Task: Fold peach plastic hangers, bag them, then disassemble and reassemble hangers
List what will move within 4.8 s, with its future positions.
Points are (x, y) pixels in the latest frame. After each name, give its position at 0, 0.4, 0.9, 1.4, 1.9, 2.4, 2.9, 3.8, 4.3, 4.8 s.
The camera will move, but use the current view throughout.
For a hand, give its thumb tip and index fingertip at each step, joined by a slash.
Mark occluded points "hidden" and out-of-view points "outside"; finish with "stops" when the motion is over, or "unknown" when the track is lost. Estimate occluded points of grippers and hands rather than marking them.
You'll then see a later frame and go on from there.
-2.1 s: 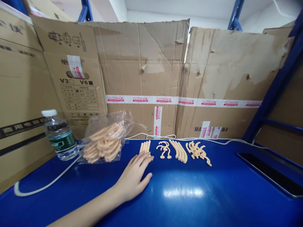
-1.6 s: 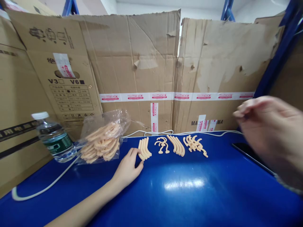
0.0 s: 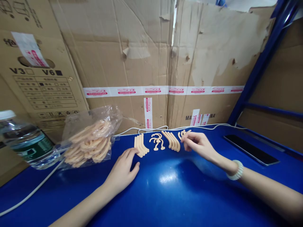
peach hanger arm: (136, 144) (136, 144) (133, 146) (151, 147) (153, 156) (143, 168) (144, 173) (147, 180) (146, 175) (146, 169)
peach hanger hook: (159, 135) (158, 135) (159, 131) (170, 148) (175, 144) (168, 147) (167, 151) (168, 156) stops
left hand: (136, 161)/(140, 153) (137, 161)/(140, 151) (136, 159)/(139, 157) (152, 166)/(156, 165) (155, 168)/(150, 152) (156, 172)/(151, 172) (155, 173)/(153, 177) (158, 178)/(158, 182) (160, 176)/(158, 181) (158, 174)/(154, 177)
right hand: (181, 140)/(184, 147) (161, 138)/(162, 140) (158, 133)/(157, 133) (170, 149)/(168, 148) (168, 157)/(172, 153) (165, 163)/(165, 164) (164, 165)/(166, 167) (162, 172)/(165, 173) (162, 170)/(166, 172) (162, 169)/(167, 170)

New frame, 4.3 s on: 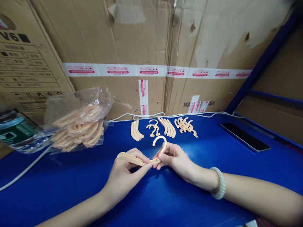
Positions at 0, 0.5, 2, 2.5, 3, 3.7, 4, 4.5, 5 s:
peach hanger arm: (137, 161) (139, 155) (133, 150) (133, 149) (133, 150) (133, 149) (132, 154) (134, 156) (134, 156)
peach hanger hook: (164, 141) (166, 141) (151, 141) (152, 140) (152, 141) (151, 139) (145, 153) (146, 156) (145, 158)
peach hanger arm: (172, 127) (172, 127) (172, 127) (174, 126) (174, 127) (172, 134) (168, 141) (168, 147) (165, 152)
left hand: (155, 162)/(153, 166) (153, 159)/(149, 162) (156, 161)/(153, 158) (156, 161)/(153, 158) (157, 162)/(154, 158) (156, 161)/(153, 158) (158, 166)/(154, 162) (160, 172)/(155, 167) (157, 172)/(151, 167)
right hand: (158, 155)/(162, 157) (157, 155)/(162, 156) (179, 122)/(178, 123) (167, 138)/(171, 135) (169, 139)/(174, 139) (166, 148)/(166, 146) (161, 156)/(161, 155) (159, 163)/(158, 163) (156, 171)/(156, 168)

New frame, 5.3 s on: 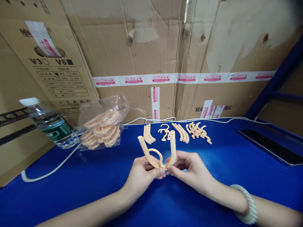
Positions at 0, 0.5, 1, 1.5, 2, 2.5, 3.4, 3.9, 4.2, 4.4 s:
peach hanger arm: (148, 156) (145, 146) (151, 152) (155, 157) (158, 153) (158, 155) (159, 156) (157, 156) (155, 155) (155, 153)
peach hanger hook: (159, 153) (153, 141) (171, 138) (170, 139) (171, 137) (172, 143) stops
peach hanger arm: (173, 151) (176, 156) (185, 155) (185, 155) (185, 150) (186, 153) stops
left hand: (168, 173)/(163, 168) (160, 154)/(156, 156) (147, 151)/(144, 149) (151, 157)/(148, 159) (150, 153)/(151, 154) (149, 158)/(150, 157) (148, 158)/(148, 159) (145, 154)/(147, 151) (142, 148)/(146, 148) (143, 145)/(149, 146)
right hand: (165, 172)/(167, 170) (187, 155)/(185, 151) (200, 155)/(196, 157) (199, 156)/(195, 156) (198, 151)/(195, 152) (200, 153)/(197, 152) (199, 154)/(195, 150) (203, 157)/(199, 154) (200, 156)/(198, 154) (200, 156)/(197, 155)

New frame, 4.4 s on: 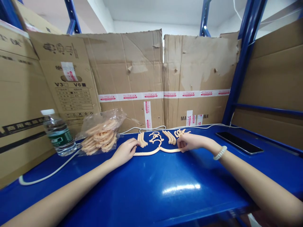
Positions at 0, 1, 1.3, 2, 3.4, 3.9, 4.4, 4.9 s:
peach hanger arm: (172, 151) (163, 150) stops
peach hanger arm: (139, 139) (139, 139) (138, 141) (137, 142) (141, 149) (143, 154) (144, 157) (144, 156)
peach hanger hook: (157, 132) (157, 132) (157, 133) (161, 128) (166, 136) (162, 140) (164, 139) (167, 139)
left hand: (136, 145)/(141, 146) (133, 143)/(141, 144) (136, 145)/(142, 144) (139, 145)/(141, 147) (152, 153)/(147, 153) (151, 155)/(148, 158) (152, 157)/(150, 160) (155, 157)/(151, 158)
right hand: (183, 151)/(181, 151) (168, 138)/(166, 138) (157, 137)/(155, 135) (159, 127)/(160, 128) (159, 149)/(160, 149) (156, 152)/(158, 153) (156, 152)/(161, 153) (157, 151)/(162, 153)

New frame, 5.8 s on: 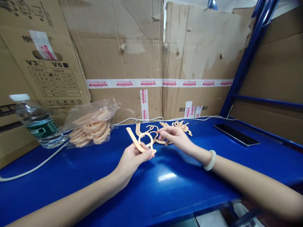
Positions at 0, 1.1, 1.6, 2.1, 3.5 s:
peach hanger arm: (137, 144) (134, 143) (135, 145) (133, 147) (137, 133)
peach hanger hook: (150, 137) (153, 134) (146, 144) (143, 147) (156, 118)
peach hanger arm: (168, 127) (156, 133) (160, 130) (158, 135) (168, 132)
left hand: (156, 151)/(147, 148) (156, 151)/(150, 148) (157, 153)/(151, 150) (156, 156)/(149, 152) (136, 133)/(135, 131)
right hand: (160, 134)/(157, 135) (163, 131)/(162, 130) (156, 143)/(155, 139) (153, 150)/(151, 146) (174, 132)/(175, 129)

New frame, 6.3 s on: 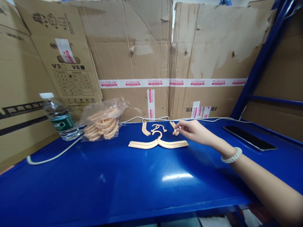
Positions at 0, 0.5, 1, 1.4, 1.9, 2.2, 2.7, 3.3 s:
peach hanger arm: (143, 129) (143, 129) (143, 129) (143, 129) (141, 129) (137, 131) (144, 123) (140, 139)
peach hanger hook: (160, 126) (160, 126) (160, 126) (160, 126) (156, 126) (156, 118) (169, 124) (155, 128)
right hand: (179, 130)/(176, 131) (177, 132)/(174, 133) (178, 128)/(174, 129) (165, 125)/(162, 126) (153, 129)/(154, 128) (153, 120)/(156, 121) (168, 125)/(168, 127) (161, 144)/(162, 137)

